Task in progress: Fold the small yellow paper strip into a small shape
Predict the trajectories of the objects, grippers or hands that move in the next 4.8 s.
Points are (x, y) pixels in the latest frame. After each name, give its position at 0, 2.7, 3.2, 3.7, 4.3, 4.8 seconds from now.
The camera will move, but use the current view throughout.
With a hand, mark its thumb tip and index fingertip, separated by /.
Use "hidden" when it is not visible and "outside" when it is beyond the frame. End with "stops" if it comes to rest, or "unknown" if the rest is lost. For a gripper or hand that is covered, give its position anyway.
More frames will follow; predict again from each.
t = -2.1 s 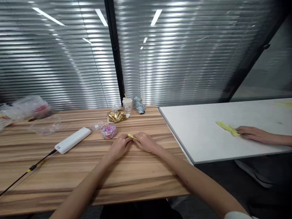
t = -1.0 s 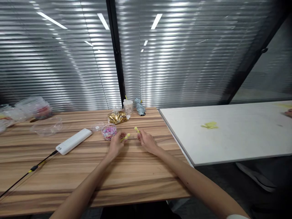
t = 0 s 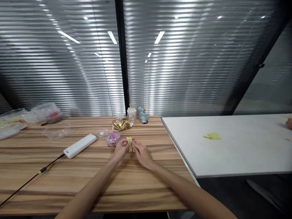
folded yellow paper strip: (212, 137) (205, 134) (146, 139) (128, 148) stops
right hand: (134, 146)/(129, 143) (214, 137)/(213, 137) (154, 139)/(150, 138) (132, 149)/(130, 145) (134, 145)/(132, 144) (133, 147)/(131, 147)

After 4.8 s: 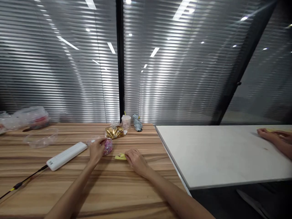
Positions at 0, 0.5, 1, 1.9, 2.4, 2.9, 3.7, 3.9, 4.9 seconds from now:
folded yellow paper strip: (120, 158) (121, 157) (127, 157) (128, 156) (123, 157) (126, 153) (127, 154) stops
folded yellow paper strip: hidden hidden (135, 146) (125, 149) hidden hidden hidden hidden hidden
left hand: (105, 140)/(108, 139) (106, 141)/(108, 139) (122, 148)/(123, 149) (126, 158)/(126, 160) (125, 157)/(124, 154) (125, 153)/(123, 151) (128, 153)/(128, 152) stops
right hand: (127, 156)/(125, 157) (128, 157)/(126, 158) (135, 147)/(136, 144) (133, 152)/(127, 147) (130, 157)/(123, 154) (130, 157)/(126, 154) stops

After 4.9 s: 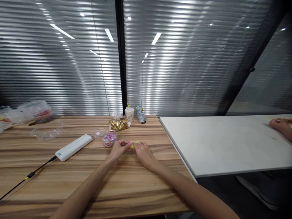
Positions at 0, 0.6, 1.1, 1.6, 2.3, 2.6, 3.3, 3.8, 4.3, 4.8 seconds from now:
folded yellow paper strip: (132, 146) (136, 141) (135, 148) (135, 146) (136, 145) (137, 144) (139, 143) (134, 144) (133, 144) (132, 145)
left hand: (133, 143)/(131, 144) (134, 146)/(133, 146) (134, 145)/(133, 148) (134, 145)/(134, 145) (135, 146)/(137, 146) (134, 145)/(136, 146) (133, 150)/(135, 153) (131, 149)/(133, 148) (133, 147)/(135, 144) (134, 147)/(135, 144)

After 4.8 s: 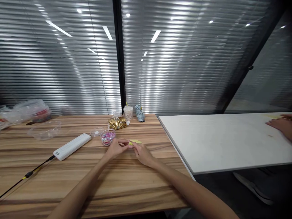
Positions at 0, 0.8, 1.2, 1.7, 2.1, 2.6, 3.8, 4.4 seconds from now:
folded yellow paper strip: (130, 144) (128, 149) (134, 141) (140, 136) (137, 136) (129, 145) (131, 143) (132, 140)
left hand: (133, 147)/(134, 144) (131, 152)/(128, 155) (135, 147)/(134, 152) (137, 149)/(139, 152) (130, 141)/(128, 144) (129, 144)/(129, 145) (129, 139)/(130, 146) (131, 137)/(134, 141)
right hand: (134, 148)/(128, 144) (132, 151)/(131, 152) (136, 144)/(134, 146) (140, 136)/(139, 140) (138, 138)/(136, 141) (134, 148)/(130, 146) (136, 146)/(134, 145) (137, 145)/(134, 143)

